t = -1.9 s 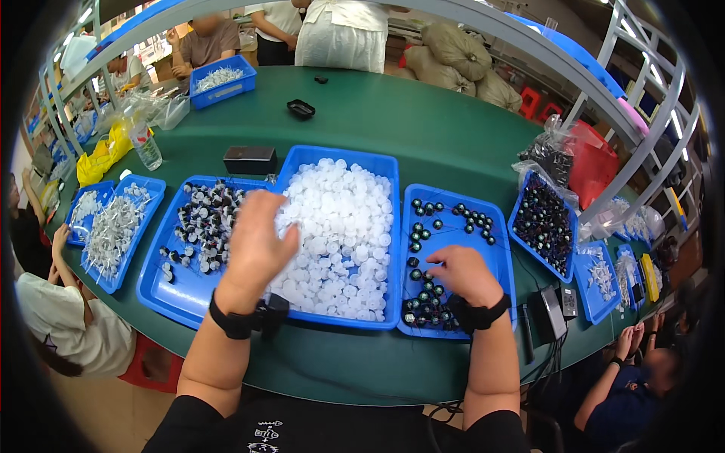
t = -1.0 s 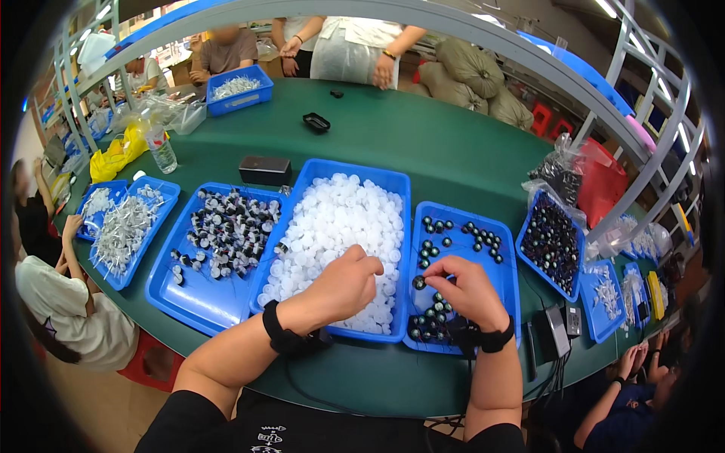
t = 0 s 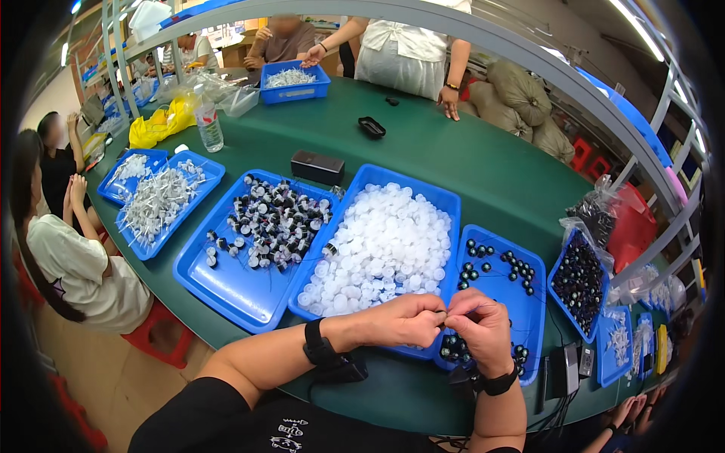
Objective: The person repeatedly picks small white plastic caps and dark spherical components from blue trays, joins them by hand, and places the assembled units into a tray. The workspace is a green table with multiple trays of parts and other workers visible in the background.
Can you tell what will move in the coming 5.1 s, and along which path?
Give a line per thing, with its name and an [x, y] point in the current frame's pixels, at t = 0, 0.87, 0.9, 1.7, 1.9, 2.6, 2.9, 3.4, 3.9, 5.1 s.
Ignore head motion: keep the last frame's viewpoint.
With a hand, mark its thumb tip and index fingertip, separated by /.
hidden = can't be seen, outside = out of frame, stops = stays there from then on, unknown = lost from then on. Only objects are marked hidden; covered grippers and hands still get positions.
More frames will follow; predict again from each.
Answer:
dark ball with wire: [439, 320] [468, 306] [474, 307] [491, 318] [494, 318] [482, 317] [478, 316] [477, 319] [476, 319] hidden
left hand: [439, 318]/[438, 331] [441, 314]/[446, 321] [440, 314]/[447, 320] [425, 295]/[439, 274] [430, 303]/[447, 286] [430, 301]/[446, 273] [422, 300]/[444, 282] [421, 314]/[444, 291] [426, 314]/[445, 293] [428, 295]/[436, 296]
right hand: [444, 321]/[448, 316] [480, 295]/[473, 291] [487, 290]/[479, 288] [466, 307]/[467, 300] [469, 302]/[469, 293] [469, 303]/[473, 292] [457, 304]/[459, 300] [454, 305]/[456, 304] stops

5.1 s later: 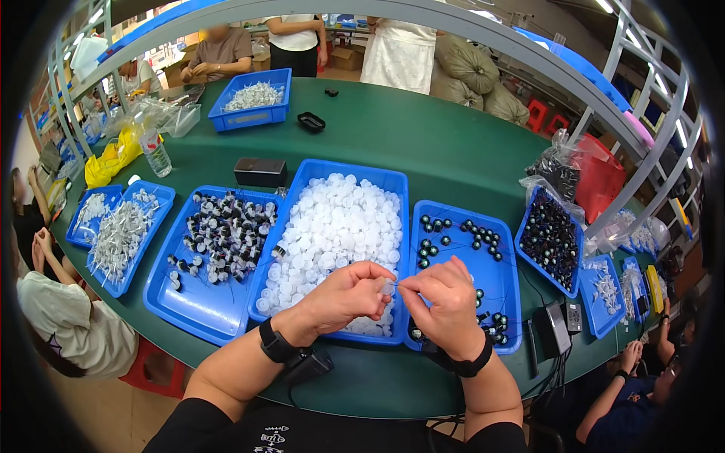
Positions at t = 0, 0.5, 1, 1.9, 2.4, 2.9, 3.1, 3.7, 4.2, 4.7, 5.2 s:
left hand: [383, 281]/[392, 280] [385, 287]/[392, 283] [382, 283]/[389, 282] [384, 295]/[389, 287] [389, 294]/[394, 288] [389, 290]/[394, 283] [386, 287]/[393, 281] [382, 283]/[392, 285] [385, 288]/[393, 286] [386, 295]/[395, 288] [389, 296]/[393, 287]
right hand: [406, 286]/[409, 288] [403, 291]/[407, 289] [393, 301]/[396, 278] [401, 295]/[402, 294] stops

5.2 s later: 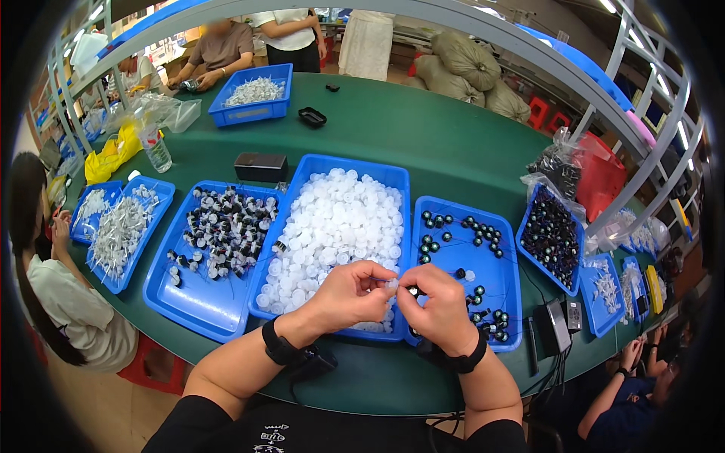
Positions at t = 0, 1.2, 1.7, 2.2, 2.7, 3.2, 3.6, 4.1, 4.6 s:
dark ball with wire: [413, 291] [406, 293] [402, 284] [403, 286] [401, 285] [401, 289] [402, 293] [409, 277] [387, 296]
left hand: [390, 293]/[395, 284] [376, 290]/[377, 282] [378, 293]/[380, 300] [382, 293]/[382, 298] [381, 293]/[383, 301] [382, 298]/[381, 306] [384, 303]/[381, 309] [383, 296]/[385, 290] [391, 301]/[391, 285]
right hand: [402, 289]/[404, 286] [395, 297]/[396, 280] [405, 293]/[396, 277] [396, 298]/[392, 275] [400, 298]/[397, 275] [401, 299]/[400, 280] [401, 301]/[400, 283] [410, 271]/[400, 258] [392, 289]/[381, 271]

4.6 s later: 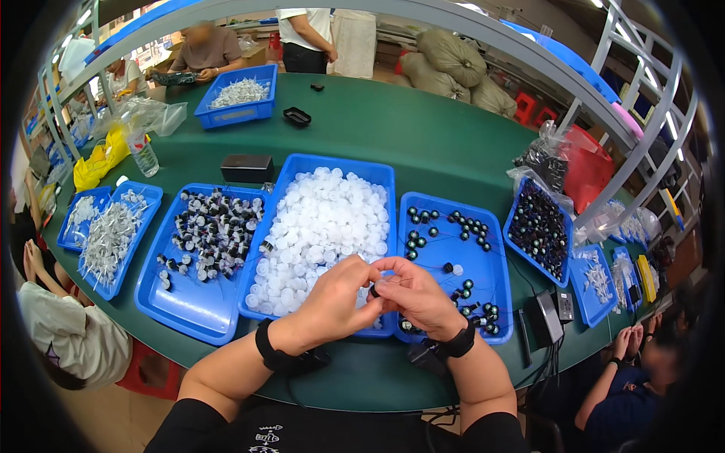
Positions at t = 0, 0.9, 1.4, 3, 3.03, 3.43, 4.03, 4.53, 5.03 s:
dark ball with wire: hidden [426, 288] [413, 274] [380, 288] [380, 289] hidden hidden hidden hidden
white plastic cap: hidden hidden hidden hidden hidden [364, 266] [366, 267] [372, 276] [373, 279]
left hand: [378, 296]/[378, 281] [339, 293]/[350, 283] [345, 296]/[353, 284] [380, 296]/[376, 304] [380, 297]/[379, 303] [361, 279]/[376, 253] [360, 278]/[375, 261] [371, 286]/[382, 267] [371, 290]/[377, 269]
right hand: [379, 284]/[368, 267] [426, 293]/[428, 282] [417, 279]/[415, 270] [385, 290]/[381, 281] [386, 289]/[383, 280] [418, 261]/[411, 257] [396, 275]/[395, 268] [390, 278]/[394, 278] [391, 278]/[395, 278]

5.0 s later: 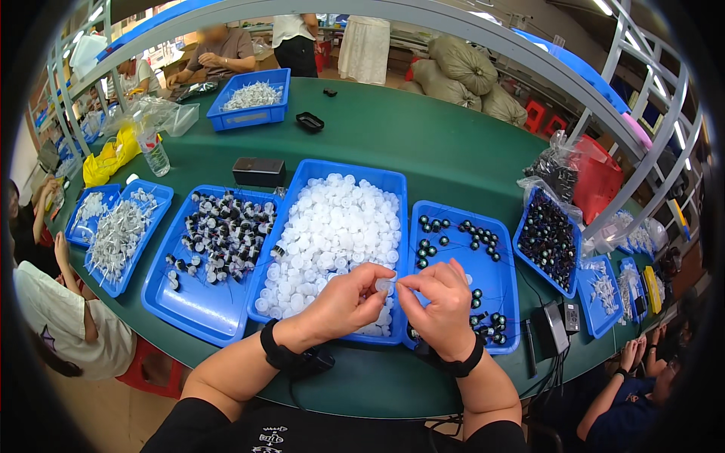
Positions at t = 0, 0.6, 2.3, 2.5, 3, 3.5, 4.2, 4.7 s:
left hand: [381, 298]/[388, 277] [383, 295]/[391, 278] [380, 284]/[386, 289] [377, 285]/[383, 289] [377, 289]/[384, 290] [379, 290]/[386, 293] [378, 292]/[386, 293] [384, 298]/[386, 287]

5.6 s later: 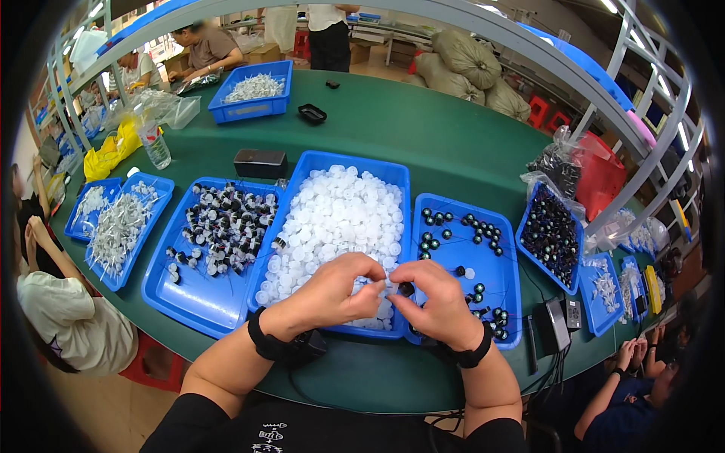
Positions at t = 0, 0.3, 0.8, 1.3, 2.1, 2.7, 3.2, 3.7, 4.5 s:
dark ball with wire: [406, 289] [401, 286] [398, 285] [399, 288] [400, 279] [384, 283] [313, 246] hidden hidden
white plastic cap: [386, 285] [389, 286] [389, 284] [391, 287] [392, 282] [391, 284] [317, 242] hidden hidden
left hand: [377, 283]/[376, 281] [377, 292]/[373, 296] [380, 290]/[380, 297] [383, 292]/[380, 299] [383, 293]/[380, 299] [387, 295]/[388, 277] [314, 250]/[307, 231] [349, 307]/[365, 294] [361, 301]/[364, 292]
right hand: [393, 296]/[395, 279] [394, 303]/[394, 275] [396, 295]/[394, 273] [394, 298]/[395, 279] [395, 289]/[391, 273] [399, 270]/[385, 294] [459, 256]/[456, 255] [418, 323]/[419, 293] [400, 273]/[401, 254]

